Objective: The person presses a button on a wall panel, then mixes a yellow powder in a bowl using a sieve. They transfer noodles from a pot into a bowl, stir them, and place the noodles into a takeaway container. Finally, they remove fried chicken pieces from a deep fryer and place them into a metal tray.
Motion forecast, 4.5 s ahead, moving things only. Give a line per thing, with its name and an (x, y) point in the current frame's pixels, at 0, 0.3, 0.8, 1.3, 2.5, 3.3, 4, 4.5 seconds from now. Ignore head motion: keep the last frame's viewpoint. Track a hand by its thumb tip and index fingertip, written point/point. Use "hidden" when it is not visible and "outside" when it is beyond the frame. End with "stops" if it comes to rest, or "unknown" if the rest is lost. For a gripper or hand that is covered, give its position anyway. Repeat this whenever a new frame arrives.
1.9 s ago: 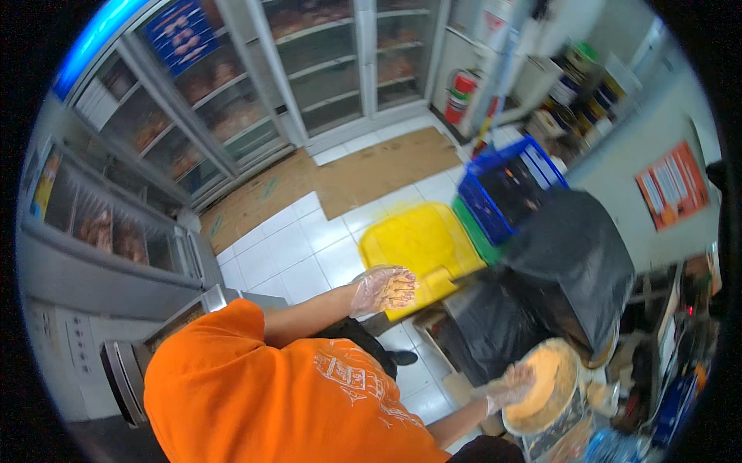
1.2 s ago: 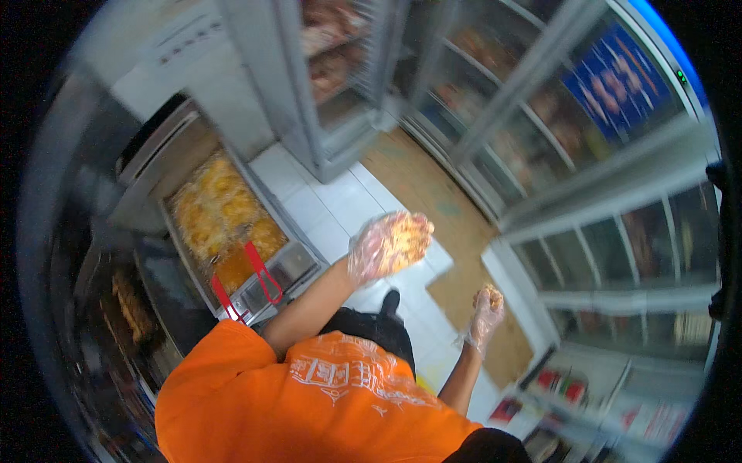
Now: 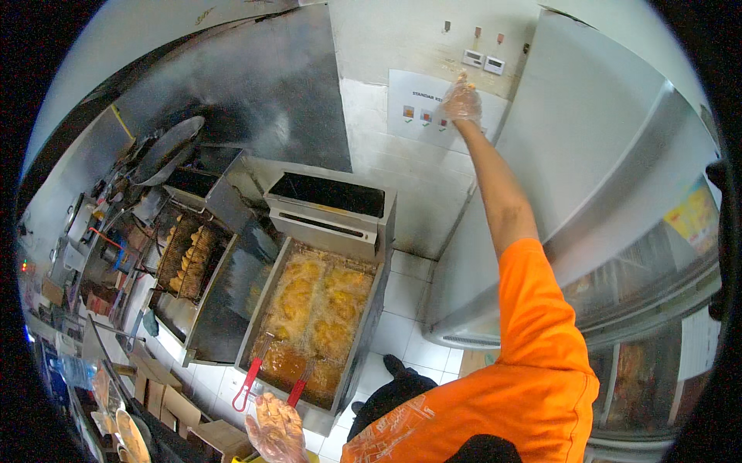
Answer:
left hand: (247, 421)/(262, 396) (264, 412)/(277, 388) (265, 411)/(276, 389) (265, 409)/(277, 387) outside/(261, 447) outside (211, 457)/(216, 460) outside
right hand: (454, 96)/(465, 75) (465, 85)/(469, 63) (467, 81)/(464, 60) (473, 82)/(468, 63) (270, 248)/(269, 230) outside (181, 438)/(183, 435) (169, 431)/(174, 431)

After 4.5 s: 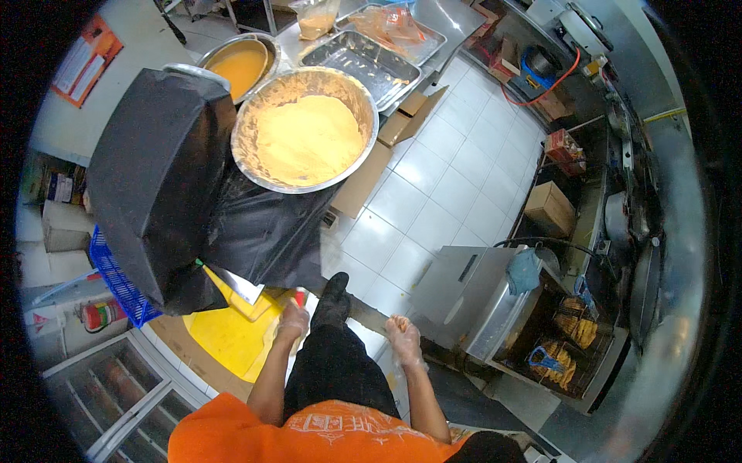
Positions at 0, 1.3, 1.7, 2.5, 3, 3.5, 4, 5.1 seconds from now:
large mesh sieve with red handle: (306, 264) (255, 139) (278, 137) (267, 143) (275, 139) (271, 140) (270, 143) (273, 133)
left hand: (302, 307)/(297, 305) (271, 213)/(269, 215) (294, 194)/(298, 203) (305, 204)/(299, 207) (315, 202)/(311, 205) (306, 190)/(301, 198) (305, 189)/(302, 200) (314, 190)/(311, 198)
right hand: (393, 319)/(391, 323) (313, 143)/(308, 140) (313, 121)/(313, 115) (332, 148)/(326, 142) (300, 139)/(290, 131) (330, 152)/(330, 149) (336, 154)/(329, 151) (323, 159)/(315, 159)

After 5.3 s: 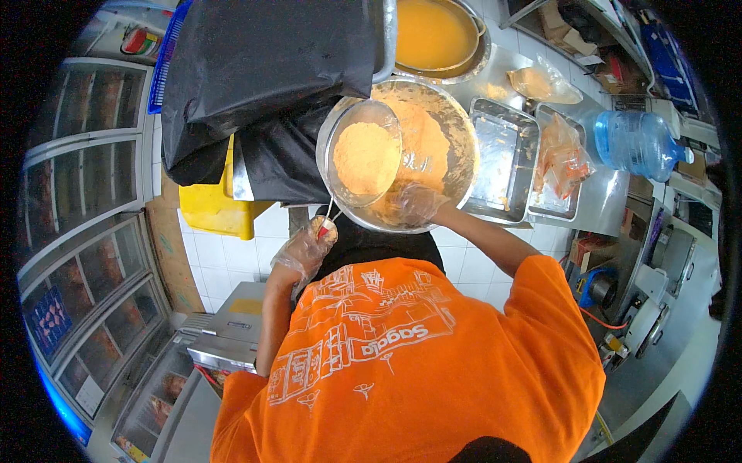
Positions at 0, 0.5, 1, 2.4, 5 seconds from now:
large mesh sieve with red handle: (363, 153) (387, 152) (398, 153) (407, 150) (429, 156)
left hand: (334, 234)/(327, 230) (355, 213)/(353, 217) (379, 235)/(381, 238) (265, 212)/(265, 207) (245, 248)/(239, 242)
right hand: (398, 209)/(396, 196) (420, 137)/(427, 139) (402, 194)/(400, 191) (441, 193)/(437, 190) (440, 196)/(440, 199)

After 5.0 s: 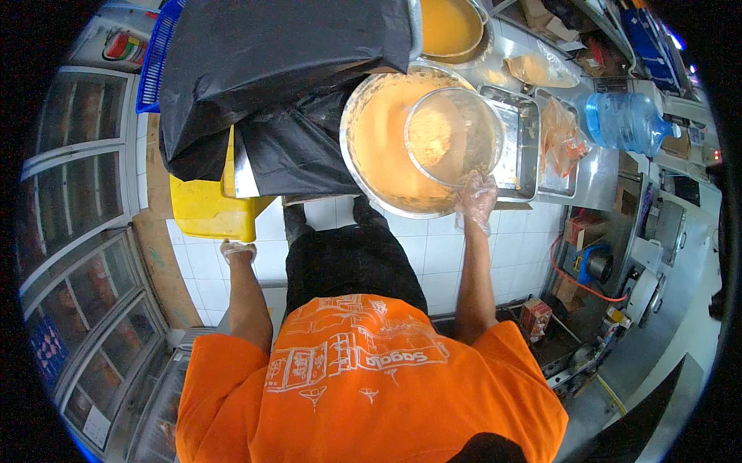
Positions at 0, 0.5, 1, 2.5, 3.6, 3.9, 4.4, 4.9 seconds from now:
large mesh sieve with red handle: (453, 137) (412, 144) (385, 195) (88, 206) hidden hidden hidden hidden
yellow bin lid: (213, 206) (197, 186) (190, 191) (165, 224) (189, 204) (183, 199) stops
left hand: (252, 248)/(244, 242) (208, 244)/(206, 235) (179, 243)/(185, 238) (160, 288)/(162, 279) (165, 266)/(168, 258) (164, 267)/(165, 258) (143, 249)/(141, 240) (161, 212)/(162, 210)
right hand: (467, 176)/(466, 179) (418, 181)/(417, 179) (381, 249)/(377, 252) (126, 267)/(121, 248) (275, 220)/(279, 218) (128, 261)/(133, 257) (150, 224)/(154, 219) (124, 251)/(118, 242)

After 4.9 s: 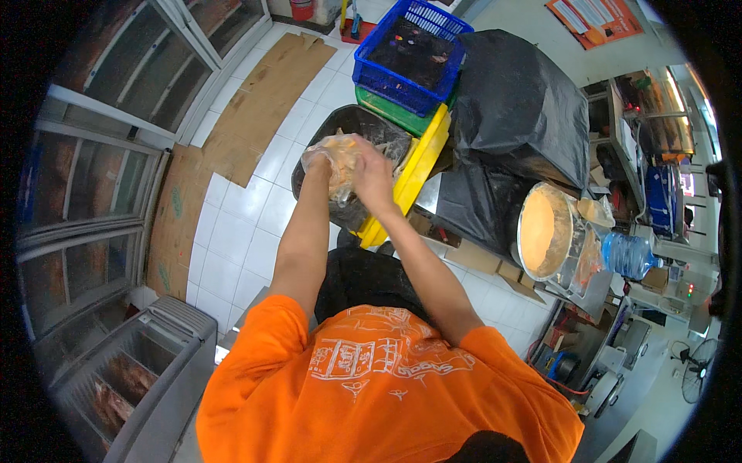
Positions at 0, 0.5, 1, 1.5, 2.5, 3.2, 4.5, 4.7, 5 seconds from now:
small metal wire strainer: hidden hidden hidden hidden hidden (583, 445) outside outside outside
left hand: (332, 151)/(327, 151) (345, 140)/(350, 139) (301, 200)/(298, 193) (379, 113)/(364, 100) (609, 364)/(607, 363) (588, 397)/(586, 397) (564, 435)/(563, 435) stops
right hand: (361, 155)/(360, 138) (339, 148)/(345, 146) (377, 129)/(372, 127) (419, 155)/(418, 137) (568, 339)/(566, 337) (560, 397)/(558, 397) outside/(545, 462) outside outside

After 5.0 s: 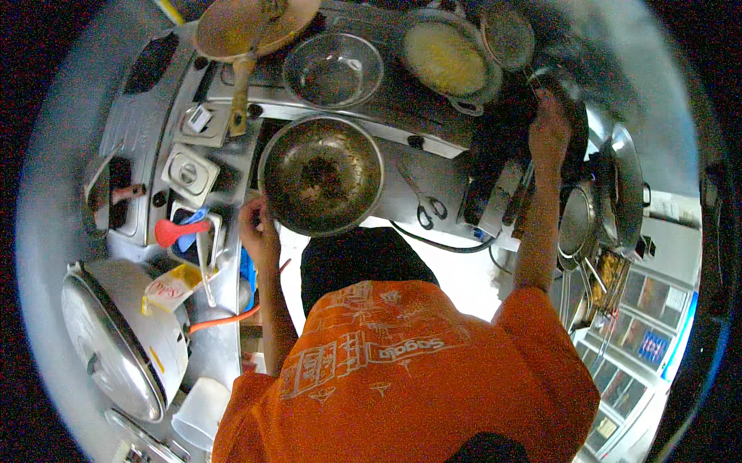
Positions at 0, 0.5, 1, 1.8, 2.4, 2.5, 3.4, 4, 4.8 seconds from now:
small metal wire strainer: (508, 37) (511, 35) (560, 62) (494, 46) (508, 41) (510, 42) (568, 37) (605, 81) (591, 65)
metal fork: hidden hidden hidden (446, 16) (463, 38) (462, 37) (501, 8) (532, 18) (536, 10)
yellow noodles: (445, 59) (445, 59) (445, 59) (438, 57) (440, 52) (440, 53) (465, 24) (478, 27) (488, 18)
left hand: (264, 207)/(262, 201) (461, 203)/(463, 199) (466, 195)/(474, 192) (432, 15)/(443, 14) (461, 32)/(455, 29) (458, 27)/(452, 23) (505, 8)/outside (543, 12)/outside (543, 14)/outside
right hand: (541, 106)/(539, 90) (547, 92)/(544, 80) (574, 123)/(571, 109) (506, 94)/(502, 97) (501, 85)/(492, 83) (502, 86)/(492, 84) (546, 86)/(534, 79) (574, 110)/(563, 100) (570, 109)/(559, 98)

